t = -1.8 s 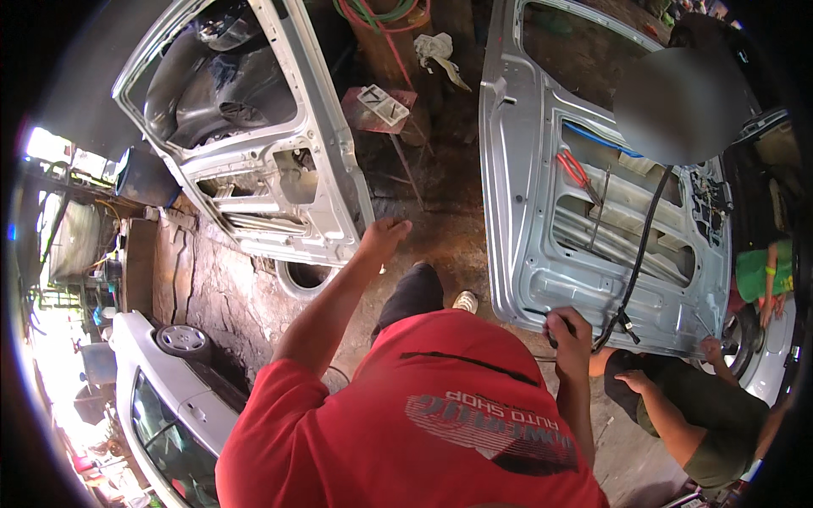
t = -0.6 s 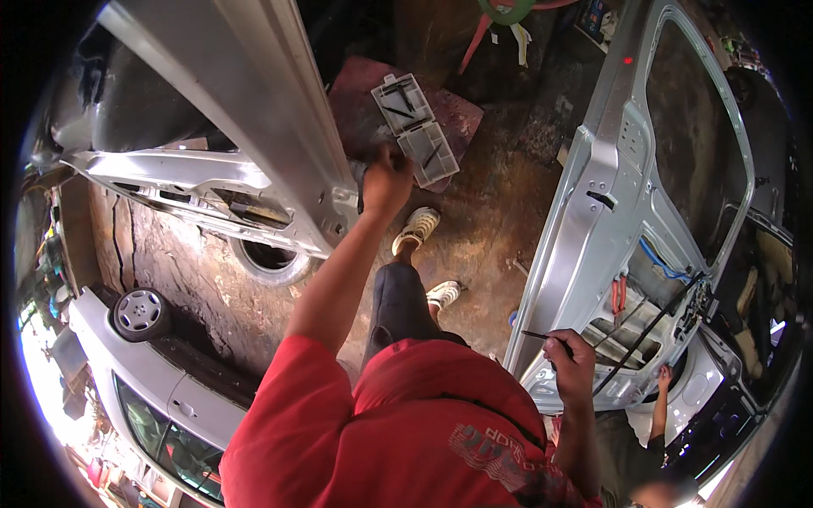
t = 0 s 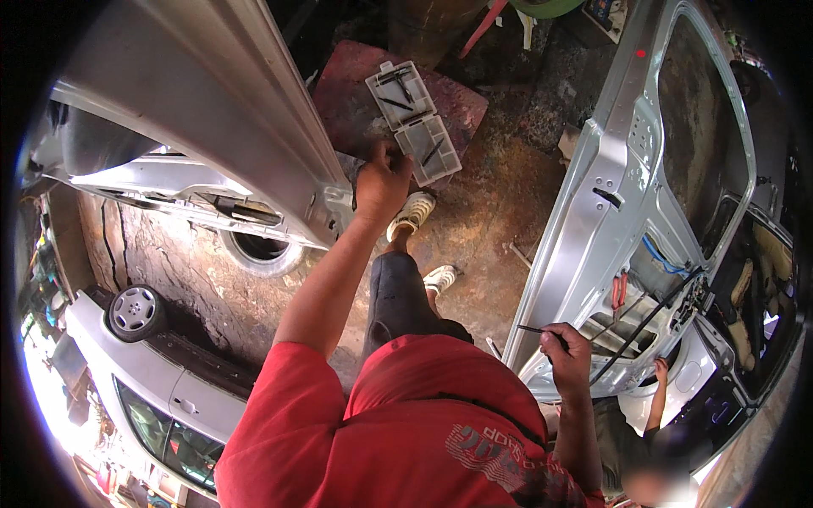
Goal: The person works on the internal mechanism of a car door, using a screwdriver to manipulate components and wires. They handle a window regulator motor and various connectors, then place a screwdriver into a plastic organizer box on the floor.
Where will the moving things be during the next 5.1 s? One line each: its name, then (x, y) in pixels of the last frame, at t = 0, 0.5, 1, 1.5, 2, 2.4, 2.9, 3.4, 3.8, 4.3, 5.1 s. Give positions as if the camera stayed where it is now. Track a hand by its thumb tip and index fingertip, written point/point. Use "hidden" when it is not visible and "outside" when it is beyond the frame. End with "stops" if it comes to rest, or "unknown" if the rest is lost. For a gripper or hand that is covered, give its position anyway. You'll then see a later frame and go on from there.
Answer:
black drill chuck: (560, 342) (557, 340) (556, 336) (551, 332) (551, 329) (551, 329) (551, 334) (548, 334) stops
black tapered tool bit: (530, 329) (526, 327) (524, 323) (521, 319) (518, 316) (518, 316) (519, 320) (515, 320) stops
left hand: (409, 158)/(395, 152) (410, 161)/(395, 155) (438, 162)/(427, 154) (426, 149)/(429, 150) (426, 153)/(427, 152) (424, 151)/(423, 150) (432, 156)/(421, 147) (425, 154)/(415, 142) (417, 167)/(409, 152) (422, 176)/(417, 157) (420, 177)/(415, 157)
right hand: (544, 335)/(543, 334) (541, 334)/(538, 332) (539, 330)/(537, 329) (534, 326)/(532, 324) (532, 323)/(531, 321) (531, 324)/(530, 322) (534, 328)/(531, 326) (530, 328)/(528, 327) stops

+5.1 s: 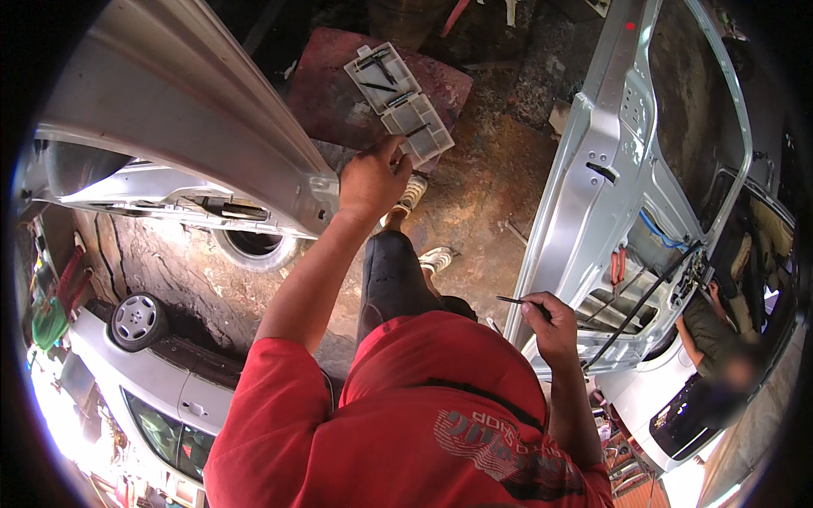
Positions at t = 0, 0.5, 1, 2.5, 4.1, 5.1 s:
black drill chuck: (542, 311) (534, 310) (537, 321) (485, 380) hidden (424, 400)
black tapered tool bit: (509, 300) (495, 303) (411, 127) hidden hidden hidden
thin dark metal bit: (415, 130) (415, 130) hidden hidden hidden (473, 72)
left hand: (407, 159)/(400, 140) (487, 315)/(485, 305) (406, 141)/(396, 133) (394, 98)/(380, 79) (411, 77)/(405, 62) (480, 90)/(465, 80)
right hand: (525, 307)/(523, 305) (514, 304)/(510, 304) (522, 311)/(516, 309) (486, 377)/(482, 371) (425, 397)/(423, 394) (424, 399)/(420, 393)

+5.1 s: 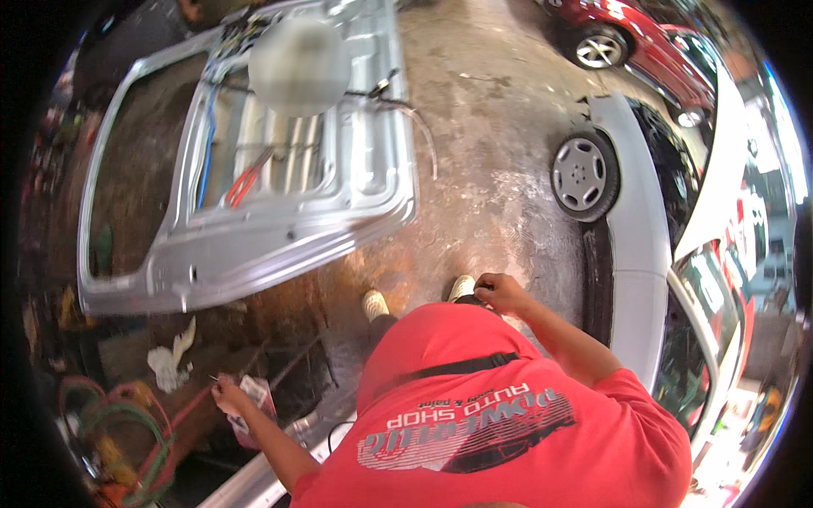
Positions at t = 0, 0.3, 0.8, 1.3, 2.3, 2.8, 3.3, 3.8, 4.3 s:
black drill chuck: (481, 288) (506, 257) (554, 146) (513, 24) outside outside outside outside (189, 2)
thin dark metal bit: (215, 378) (321, 221) (423, 91) (492, 25) outside outside outside hidden hidden
left hand: (218, 375)/(221, 378) (328, 221)/(329, 220) (523, 144)/(522, 145) (493, 16)/(497, 24) outside outside outside outside outside/(192, 1)
right hand: (476, 293)/(476, 292) (504, 260)/(500, 263) (554, 147)/(545, 144) (523, 30)/(506, 16) outside outside outside outside outside

